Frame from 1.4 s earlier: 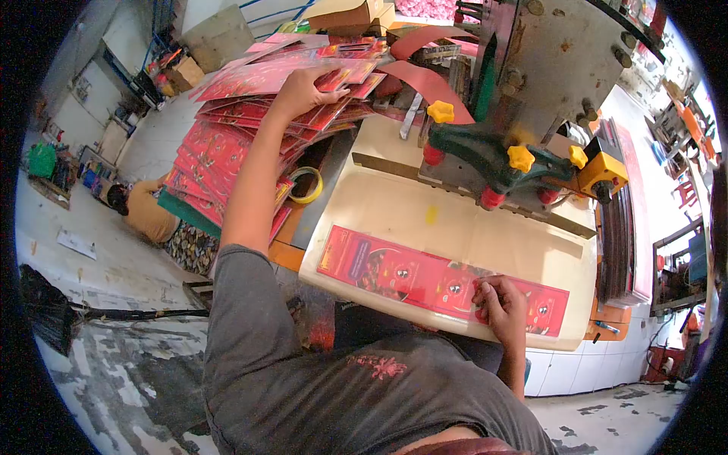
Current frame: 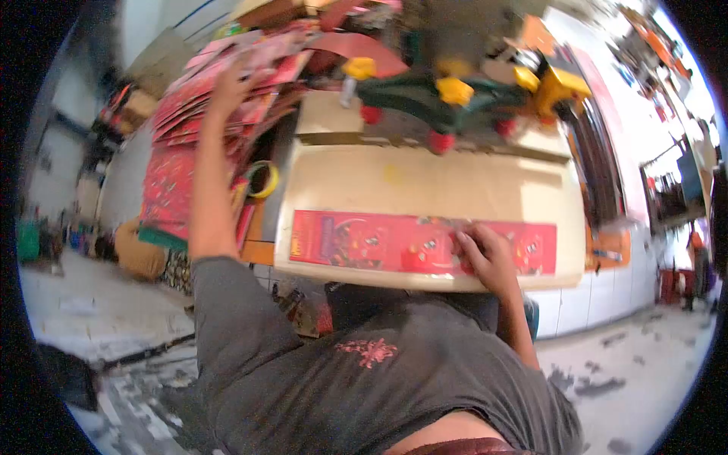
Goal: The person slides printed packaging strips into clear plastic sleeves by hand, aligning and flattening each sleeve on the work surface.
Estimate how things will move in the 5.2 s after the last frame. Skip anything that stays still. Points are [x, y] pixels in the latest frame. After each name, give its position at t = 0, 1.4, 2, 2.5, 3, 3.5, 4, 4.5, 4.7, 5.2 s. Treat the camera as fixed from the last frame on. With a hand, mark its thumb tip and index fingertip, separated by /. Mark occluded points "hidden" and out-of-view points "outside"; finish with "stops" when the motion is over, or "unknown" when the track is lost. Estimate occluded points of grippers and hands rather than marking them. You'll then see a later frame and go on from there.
red printed strip in clear sleeve: [423, 246] [433, 239] [426, 220] [427, 221] [425, 219] [418, 217] [417, 217] [441, 218] [441, 226] [443, 229]
left hand: [267, 74]/[255, 52] [283, 223]/[284, 214] [289, 224]/[300, 226] [296, 219]/[302, 231] [286, 224]/[292, 234] [279, 228]/[283, 237] [275, 230]/[283, 238] [283, 213]/[285, 215] [300, 210]/[296, 205] [312, 215]/[304, 196]
right hand: [461, 239]/[459, 236] [573, 242]/[569, 243] [580, 238]/[574, 239] [578, 240]/[573, 241] [579, 239]/[572, 239] [578, 236]/[569, 238] [577, 238]/[570, 239] [579, 235]/[572, 239] [568, 235]/[566, 236] [560, 237]/[561, 223]

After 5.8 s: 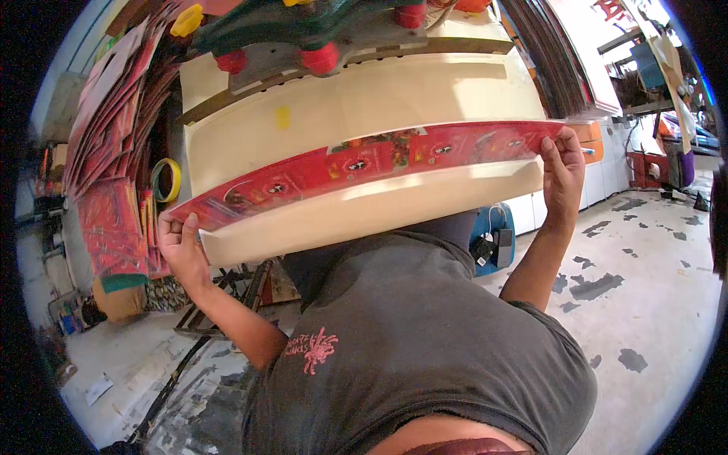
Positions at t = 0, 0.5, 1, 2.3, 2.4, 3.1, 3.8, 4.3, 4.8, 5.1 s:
red printed strip in clear sleeve: [355, 162] [367, 184] [366, 184] [384, 205] [384, 203] [375, 199] [357, 175] [363, 175] [375, 174] [375, 175]
left hand: [193, 214]/[182, 212] [194, 235]/[186, 232] [219, 229]/[214, 220] [337, 229]/[330, 215] [336, 226]/[331, 213] [310, 188]/[299, 184] [323, 147]/[315, 144] [365, 138]/[356, 133] stops
right hand: [547, 139]/[547, 128] [542, 161]/[550, 150] [520, 166]/[526, 153] [462, 204]/[478, 191] [462, 201]/[479, 185] [479, 156]/[489, 148] [438, 124]/[446, 120] [438, 128]/[446, 121] [423, 157]/[427, 141] [479, 133]/[481, 118]

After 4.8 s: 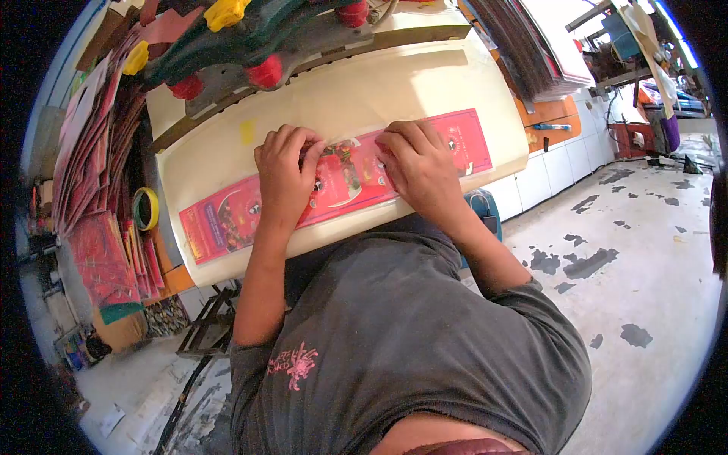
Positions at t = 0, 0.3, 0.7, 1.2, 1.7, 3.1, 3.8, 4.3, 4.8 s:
left hand: [322, 145]/[314, 142] [322, 145]/[314, 143] [320, 146]/[312, 143] [319, 148]/[314, 142] [322, 147]/[314, 142] [325, 148]/[318, 146] [312, 194]/[312, 162] [269, 253]/[248, 215] [225, 253]/[211, 229]
right hand: [386, 155]/[387, 138] [442, 123]/[443, 107] [440, 120]/[437, 112] [389, 144]/[379, 122] [420, 124]/[427, 117] [459, 128]/[464, 122] [467, 151]/[473, 133] [459, 184]/[468, 136] [463, 187]/[469, 137]

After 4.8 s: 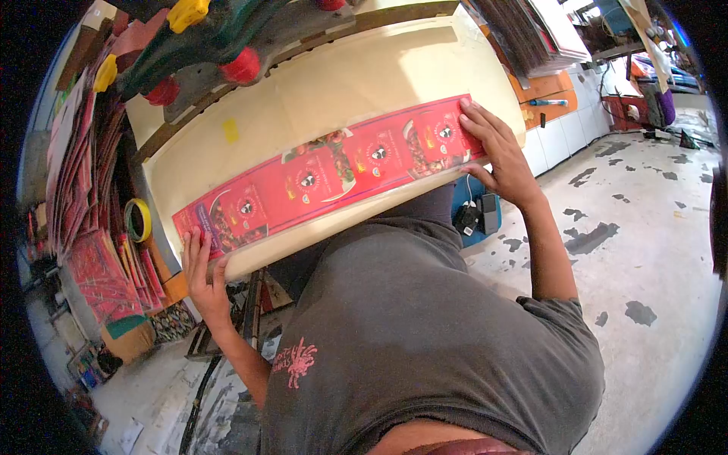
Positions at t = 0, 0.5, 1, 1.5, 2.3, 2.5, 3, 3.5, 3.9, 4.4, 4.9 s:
red printed strip in clear sleeve: [321, 175] [319, 174] [321, 174] [306, 180] [302, 184] [307, 179] [314, 172] [316, 174] [296, 186] [294, 186] [289, 189]
left hand: [221, 256]/[205, 233] [222, 256]/[206, 233] [223, 257]/[205, 234] [203, 242]/[199, 233] [208, 238]/[183, 231] [207, 240]/[183, 230] [207, 240]/[184, 231] [197, 231]/[175, 231] [177, 235]/[181, 241] [180, 233]/[173, 224] [180, 243]/[165, 229]
right hand: [461, 168]/[465, 116] [463, 164]/[463, 117] [462, 164]/[463, 118] [467, 128]/[465, 117] [470, 130]/[488, 108] [476, 135]/[498, 115] [469, 132]/[477, 104] [473, 130]/[476, 109] [471, 122]/[472, 104] stops

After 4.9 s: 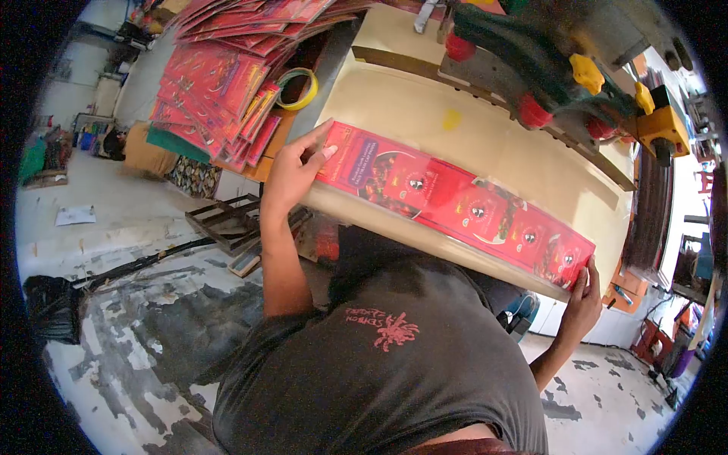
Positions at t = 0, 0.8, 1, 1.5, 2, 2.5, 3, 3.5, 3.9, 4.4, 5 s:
red printed strip in clear sleeve: [464, 205] [460, 204] [462, 204] [462, 202] [462, 204] [463, 204] [465, 204] [478, 212] [490, 215] [491, 209] [494, 226]
left hand: [331, 146]/[326, 122] [322, 163]/[322, 143] [317, 164]/[317, 158] [311, 170]/[315, 156] [313, 170]/[315, 151] [314, 170]/[316, 149] [343, 143]/[334, 124] [352, 151]/[348, 133] [349, 148]/[342, 126] [320, 144]/[314, 134] [308, 144]/[311, 128]
right hand: [585, 269]/[593, 258] [585, 268]/[591, 259] [584, 269]/[591, 260] [584, 270]/[593, 260] [585, 269]/[593, 260] [584, 270]/[592, 260] [586, 272]/[593, 259] [584, 271]/[592, 263] [585, 269]/[596, 262] [598, 266]/[591, 268] [617, 266]/[621, 255]

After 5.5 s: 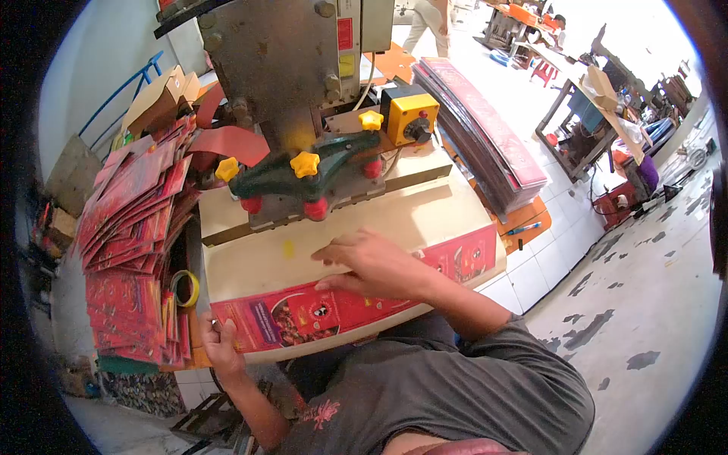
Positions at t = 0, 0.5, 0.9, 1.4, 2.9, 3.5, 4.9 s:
red printed strip in clear sleeve: [366, 291] [371, 297] [356, 306] [356, 301] [360, 294] [359, 301] [365, 302]
left hand: [227, 322]/[213, 303] [230, 331]/[213, 309] [211, 336]/[201, 318] [217, 322]/[213, 318] [223, 303]/[225, 305] [229, 301]/[229, 309] [239, 324]/[230, 314]
right hand: [325, 282]/[322, 260] [328, 284]/[340, 278] [379, 275]/[387, 272] [396, 258]/[402, 253] [468, 249]/[481, 245] [467, 247]/[485, 247] [474, 257]/[475, 250]

